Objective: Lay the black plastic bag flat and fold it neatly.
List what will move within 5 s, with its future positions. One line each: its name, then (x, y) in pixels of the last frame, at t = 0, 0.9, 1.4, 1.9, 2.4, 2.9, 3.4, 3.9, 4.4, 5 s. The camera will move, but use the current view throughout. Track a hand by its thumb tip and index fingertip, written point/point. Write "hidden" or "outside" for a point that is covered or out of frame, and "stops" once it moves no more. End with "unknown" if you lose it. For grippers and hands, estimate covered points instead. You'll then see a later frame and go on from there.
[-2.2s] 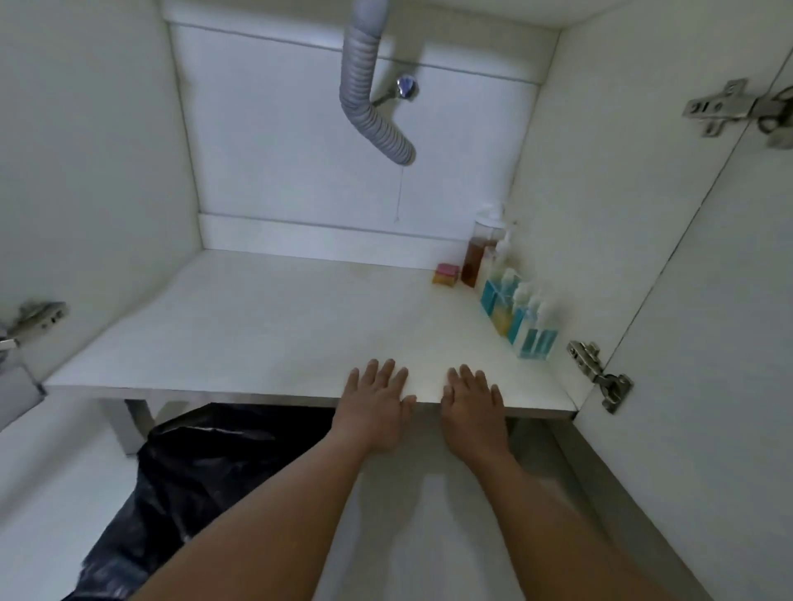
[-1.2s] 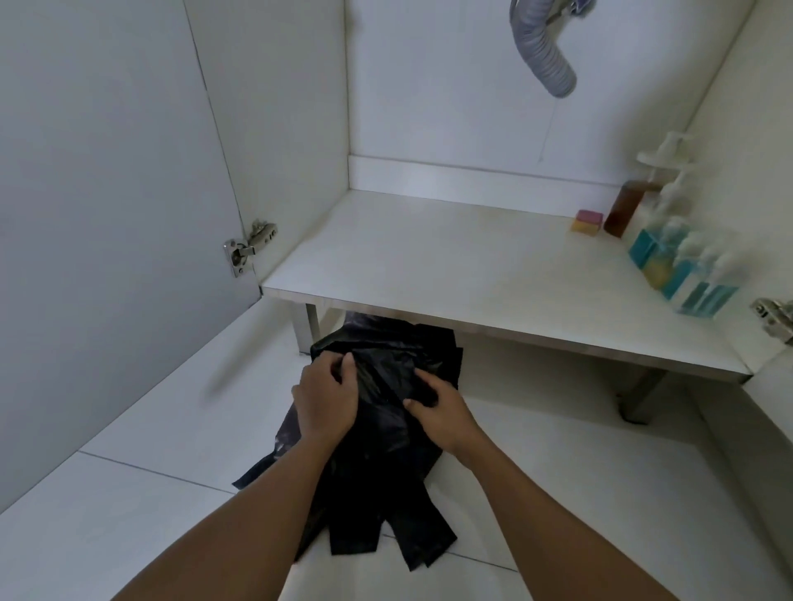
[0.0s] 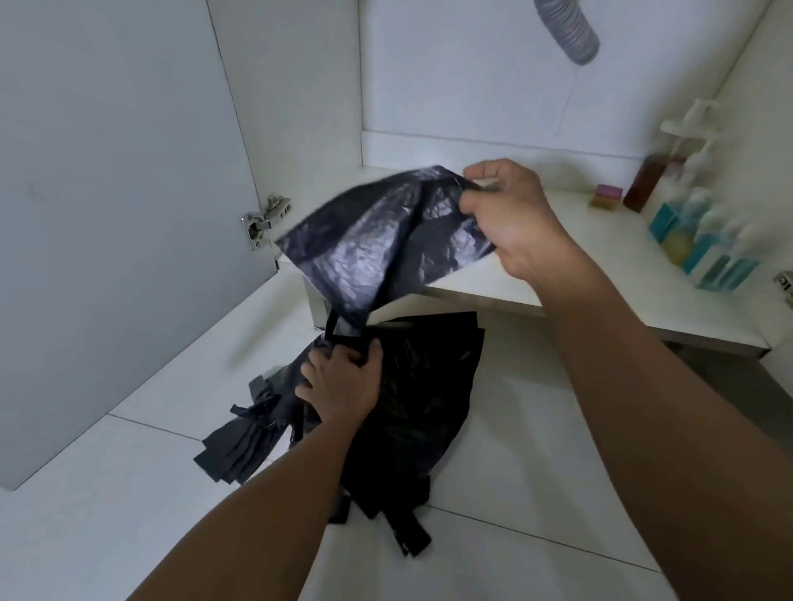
black plastic bag: (387, 238) (759, 350) (657, 466) (605, 508) (651, 554) (639, 532) (630, 577) (638, 577) (639, 556) (678, 535)
pile of black plastic bags: (378, 415) (349, 392) stops
left hand: (376, 342)/(361, 357) (560, 325)/(556, 342) (556, 405)/(552, 426) (529, 495)/(482, 454) outside/(535, 484) (561, 533)/(553, 555) outside/(542, 510) outside/(586, 553) (605, 548)/(559, 475) (602, 545)/(574, 465)
right hand: (459, 206)/(459, 178) (738, 251)/(723, 246) outside (578, 558)/(595, 502) (645, 539)/(653, 488) (616, 589)/(613, 514) outside/(623, 524) outside/(621, 513) (653, 449)/(648, 437) (590, 398)/(605, 390)

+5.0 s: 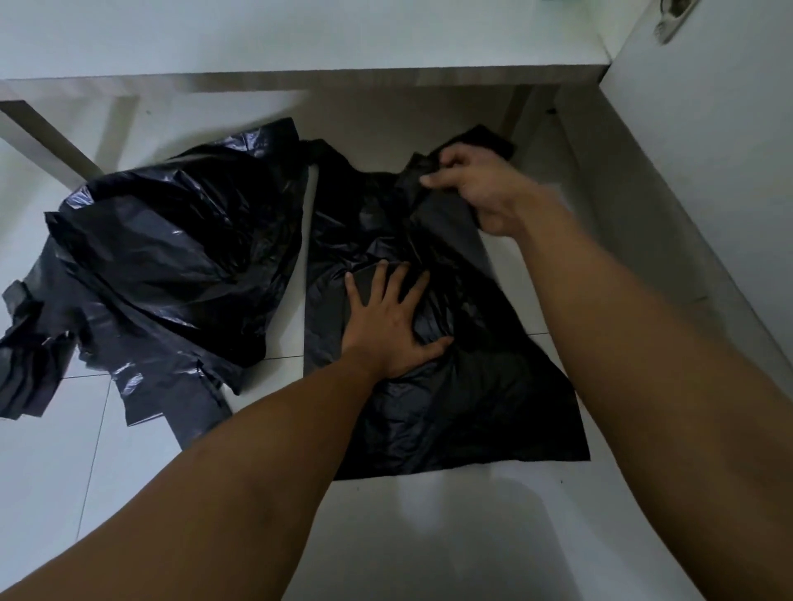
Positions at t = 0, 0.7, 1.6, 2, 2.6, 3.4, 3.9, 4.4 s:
black plastic bag: (434, 328) (430, 334) (402, 407) outside stops
black plastic bag: hidden hidden hidden hidden (99, 264) outside outside (400, 294)
left hand: (450, 335)/(424, 269) (452, 341)/(417, 269) (400, 386)/(369, 306) (340, 305)/(305, 262) outside outside outside (315, 322)/(308, 312)
right hand: (423, 189)/(435, 174) (445, 286)/(460, 266) (447, 362)/(466, 315) (397, 271)/(402, 258) (158, 307)/(172, 312) outside outside (498, 337)/(523, 341)

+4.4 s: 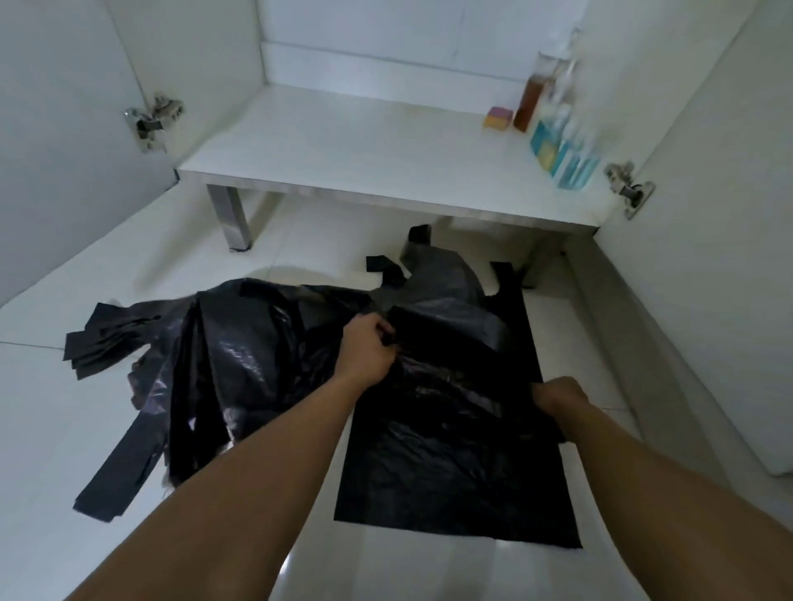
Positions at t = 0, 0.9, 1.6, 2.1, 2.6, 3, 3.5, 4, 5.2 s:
black plastic bag: (452, 341) (459, 386) (466, 396) (455, 412) (456, 405) (454, 402) (455, 398) (460, 402) (467, 404)
left hand: (392, 347)/(391, 337) (404, 319)/(388, 324) (401, 374)/(389, 353) (420, 431)/(402, 380) (411, 422)/(406, 390) (427, 481)/(404, 387) (435, 495)/(418, 404) (486, 375)/(463, 335) (488, 373)/(461, 337)
right hand: (520, 388)/(538, 399) (525, 367)/(525, 370) (549, 361)/(555, 347) (500, 392)/(513, 373) (509, 383)/(527, 366) (474, 443)/(492, 396) (479, 459)/(494, 403) (512, 358)/(522, 342) (494, 283)/(501, 271)

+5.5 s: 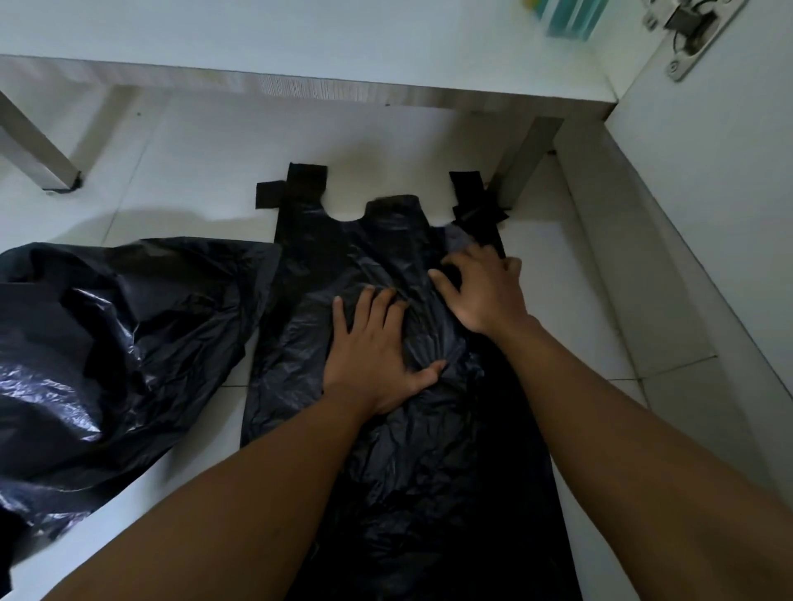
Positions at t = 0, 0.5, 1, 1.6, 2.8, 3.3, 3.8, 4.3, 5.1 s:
black plastic bag: (415, 403) (414, 384) (403, 396) (378, 388) (371, 348) (376, 355) (375, 353) (377, 346) (400, 407)
left hand: (445, 356)/(404, 300) (444, 359)/(404, 299) (445, 358)/(404, 299) (332, 202)/(289, 192) (269, 141)/(254, 114) (319, 198)/(293, 193) (302, 168)/(315, 178) (301, 153)/(296, 146) (421, 438)/(382, 352)
right hand: (435, 268)/(444, 262) (451, 201)/(464, 182) (454, 222)/(451, 227) (425, 289)/(436, 275) (428, 290)/(437, 273) (427, 290)/(437, 274) (429, 291)/(438, 275) (428, 290)/(438, 274) (416, 280)/(432, 281)

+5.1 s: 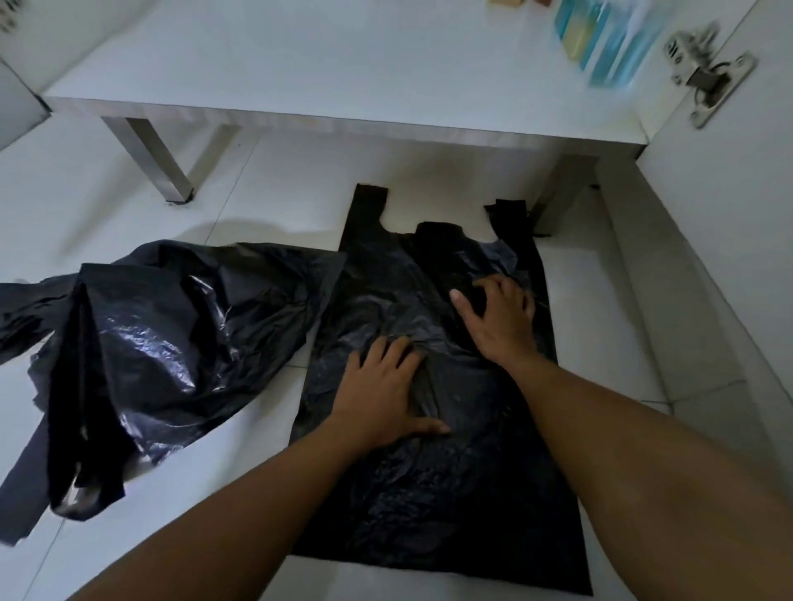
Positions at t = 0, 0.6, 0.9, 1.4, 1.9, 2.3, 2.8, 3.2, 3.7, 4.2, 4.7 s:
black plastic bag: (434, 390) (420, 423) (419, 430) (406, 435) (399, 435) (333, 460) stops
black plastic bag: hidden hidden hidden hidden hidden hidden (106, 262) (8, 224) outside (119, 146) (106, 252)
left hand: (449, 428)/(421, 352) (429, 448)/(405, 376) (385, 406)/(348, 357) (321, 376)/(300, 355) (369, 406)/(354, 373) (263, 389)/(225, 355) (70, 302)/(70, 298) outside outside outside outside
right hand: (455, 291)/(471, 295) (449, 412)/(459, 384) (529, 390)/(554, 370) (531, 404)/(552, 382) (476, 392)/(486, 384) (324, 326)/(324, 319) (98, 186)/(119, 188) (110, 212)/(109, 210) (33, 113)/(9, 77) outside/(208, 63) (212, 176)/(245, 210)

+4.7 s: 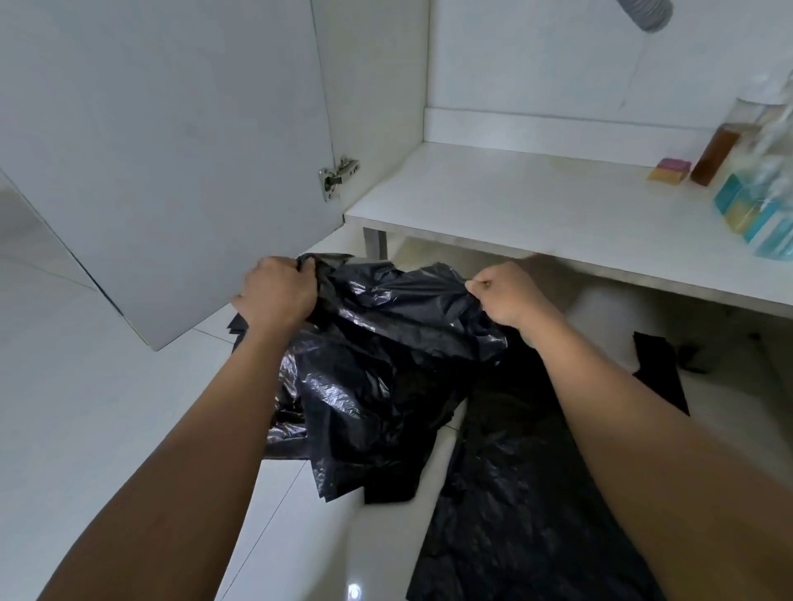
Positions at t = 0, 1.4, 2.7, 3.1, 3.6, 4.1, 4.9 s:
black plastic bag: (396, 316) (334, 296) (580, 477) (572, 491) (567, 507) (560, 498) (573, 510)
left hand: (307, 260)/(300, 287) (285, 247)/(327, 250) (481, 411)/(491, 400) (503, 443)/(497, 417) (530, 548)/(515, 439) (523, 569)/(523, 446) outside/(524, 453)
right hand: (468, 282)/(485, 306) (394, 243)/(418, 263) (684, 483)/(689, 485) (673, 490)/(709, 467) (610, 497)/(639, 473) (590, 517)/(612, 492) (737, 594)/(764, 586)

